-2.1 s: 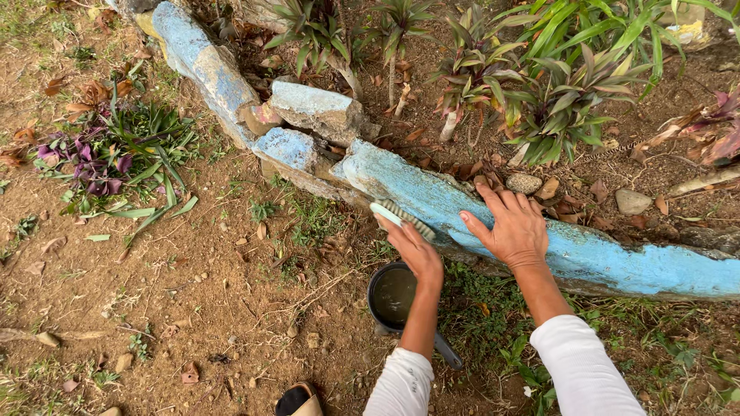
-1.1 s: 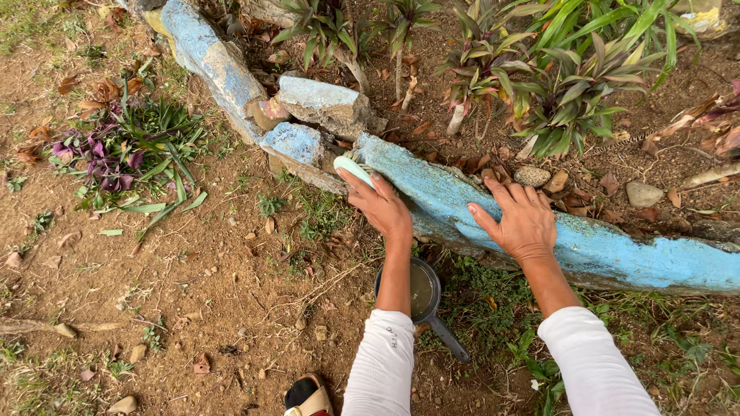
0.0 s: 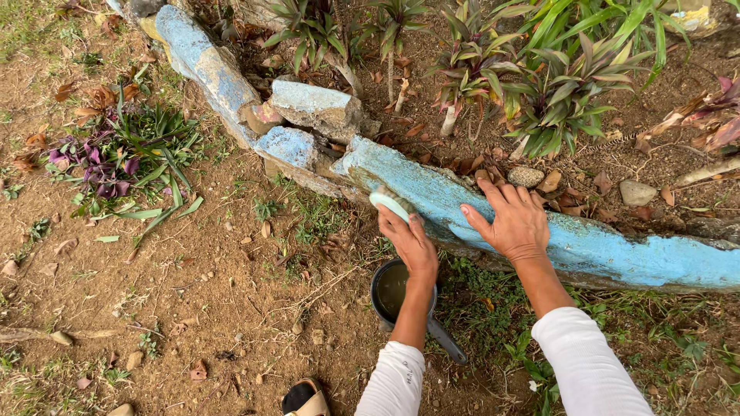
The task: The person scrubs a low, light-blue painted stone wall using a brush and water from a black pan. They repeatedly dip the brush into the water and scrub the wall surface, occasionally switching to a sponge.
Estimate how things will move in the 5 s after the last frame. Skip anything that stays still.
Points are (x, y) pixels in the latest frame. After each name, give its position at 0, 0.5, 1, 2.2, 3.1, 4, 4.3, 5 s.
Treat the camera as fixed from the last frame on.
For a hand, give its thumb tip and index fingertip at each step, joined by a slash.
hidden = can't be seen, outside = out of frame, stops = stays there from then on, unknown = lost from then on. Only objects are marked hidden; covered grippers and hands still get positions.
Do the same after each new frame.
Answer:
pale green scrub brush: (393, 207) (399, 216) (393, 211) (390, 236) (399, 286) (344, 157) (416, 208) (404, 207)
left hand: (409, 214)/(374, 203) (416, 221)/(386, 208) (412, 215)/(379, 203) (396, 236)/(375, 226) (412, 286)/(391, 272) (360, 154)/(318, 150) (420, 195)/(375, 191) (398, 199)/(372, 200)

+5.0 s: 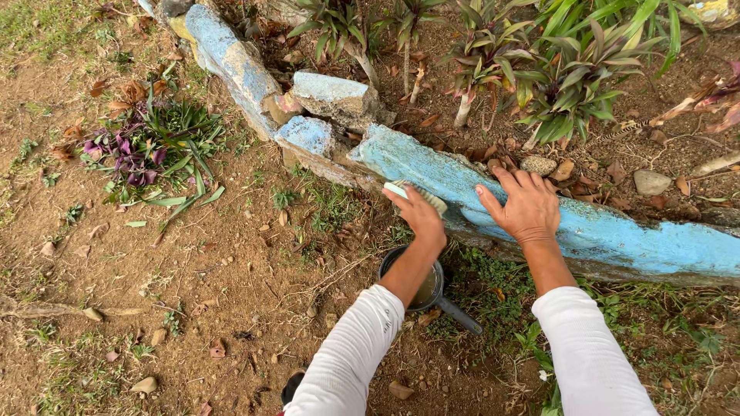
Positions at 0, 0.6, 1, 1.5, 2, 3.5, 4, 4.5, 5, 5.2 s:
pale green scrub brush: (414, 198) (399, 195) (407, 192) (395, 196) (401, 194) (398, 188) (457, 224) (432, 210) (445, 215) (464, 234)
left hand: (408, 189)/(383, 191) (378, 183)/(381, 191) (386, 182)/(384, 193) (375, 185)/(388, 190) (380, 182)/(373, 188) (380, 184)/(372, 188) (442, 213)/(425, 218) (423, 205)/(403, 207) (464, 223)/(426, 203) (480, 248)/(452, 220)

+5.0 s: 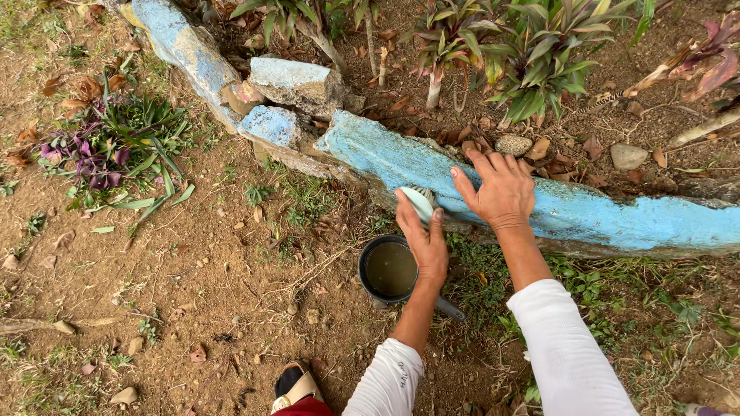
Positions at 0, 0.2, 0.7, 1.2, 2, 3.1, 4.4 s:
pale green scrub brush: (419, 206) (440, 223) (431, 218) (427, 216) (433, 238) (446, 248) (440, 274)
left hand: (438, 212)/(398, 194) (456, 236)/(427, 209) (449, 225)/(415, 203) (446, 226)/(417, 200) (450, 244)/(408, 227) (460, 254)/(424, 226) (451, 284)/(430, 242)

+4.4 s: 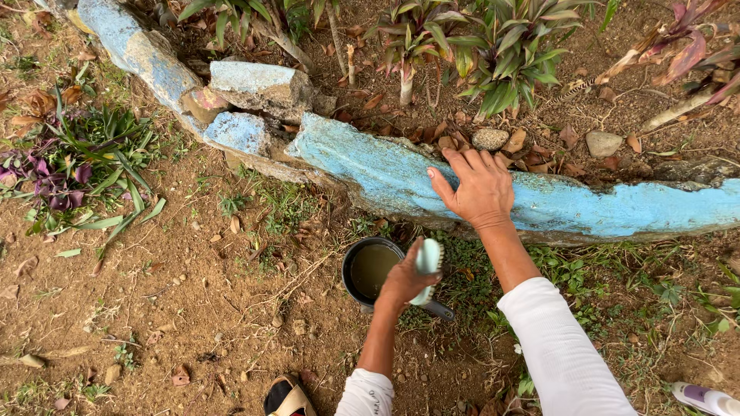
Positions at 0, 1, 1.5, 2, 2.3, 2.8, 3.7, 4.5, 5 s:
pale green scrub brush: (427, 270) (381, 255) (362, 190) (348, 180) (363, 191) (363, 191) (372, 200) (378, 204) (370, 199)
left hand: (438, 280)/(415, 239) (386, 238)/(380, 250) (342, 180)/(363, 181) (334, 177)/(353, 176) (349, 187)/(367, 187) (344, 184)/(366, 186) (364, 193)/(352, 195) (382, 208)/(356, 196) (375, 200)/(347, 191)
right hand: (430, 171)/(448, 150) (435, 168)/(451, 150) (442, 171)/(456, 153) stops

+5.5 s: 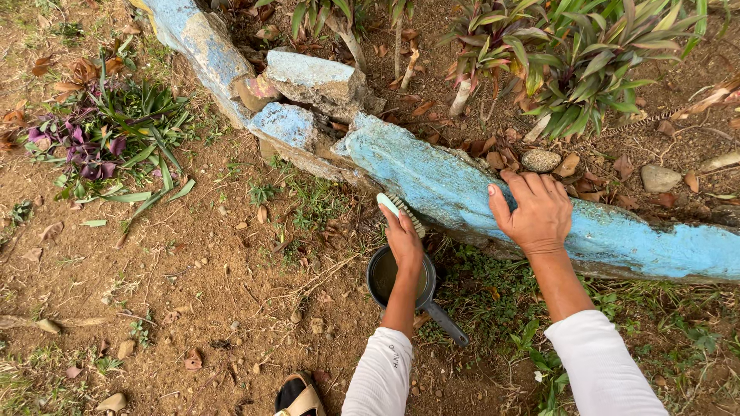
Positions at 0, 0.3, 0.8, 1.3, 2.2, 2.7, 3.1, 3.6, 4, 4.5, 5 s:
pale green scrub brush: (400, 215) (405, 205) (400, 200) (400, 210) (410, 205) (403, 205) (405, 215) (385, 190) (376, 188) (353, 175) (341, 164)
left hand: (403, 213)/(378, 203) (413, 209)/(382, 199) (406, 202)/(375, 192) (402, 205)/(381, 199) (415, 209)/(385, 198) (405, 205)/(380, 196) (406, 213)/(383, 207) (386, 193)/(362, 189) (376, 190)/(353, 183) (369, 182)/(338, 175) (360, 173)/(328, 163)

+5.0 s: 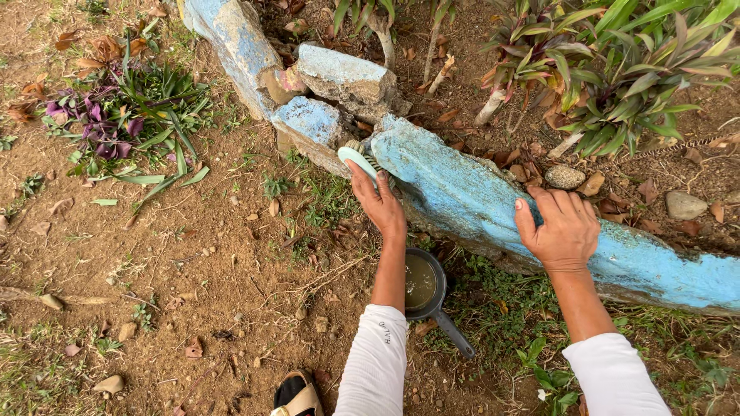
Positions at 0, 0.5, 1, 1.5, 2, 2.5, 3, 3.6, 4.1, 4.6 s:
pale green scrub brush: (362, 163) (365, 162) (407, 192) (398, 180) (369, 153) (371, 158) (416, 271) (411, 278) (474, 201) (503, 185)
left hand: (381, 174)/(349, 161) (383, 178)/(353, 164) (421, 204)/(384, 188) (421, 196)/(388, 175) (389, 167)/(359, 146) (390, 170)/(355, 152) (420, 289)/(405, 261) (427, 278)/(414, 267) (464, 230)/(493, 194) (505, 212)/(511, 171)
right hand: (521, 198)/(533, 188) (520, 199)/(534, 188) (523, 197)/(534, 187) (523, 195)/(536, 186) (524, 195)/(536, 185) (523, 196)/(534, 187) (522, 199)/(534, 189) (523, 198)/(534, 187) (526, 202)/(538, 192) (538, 198)/(545, 183)

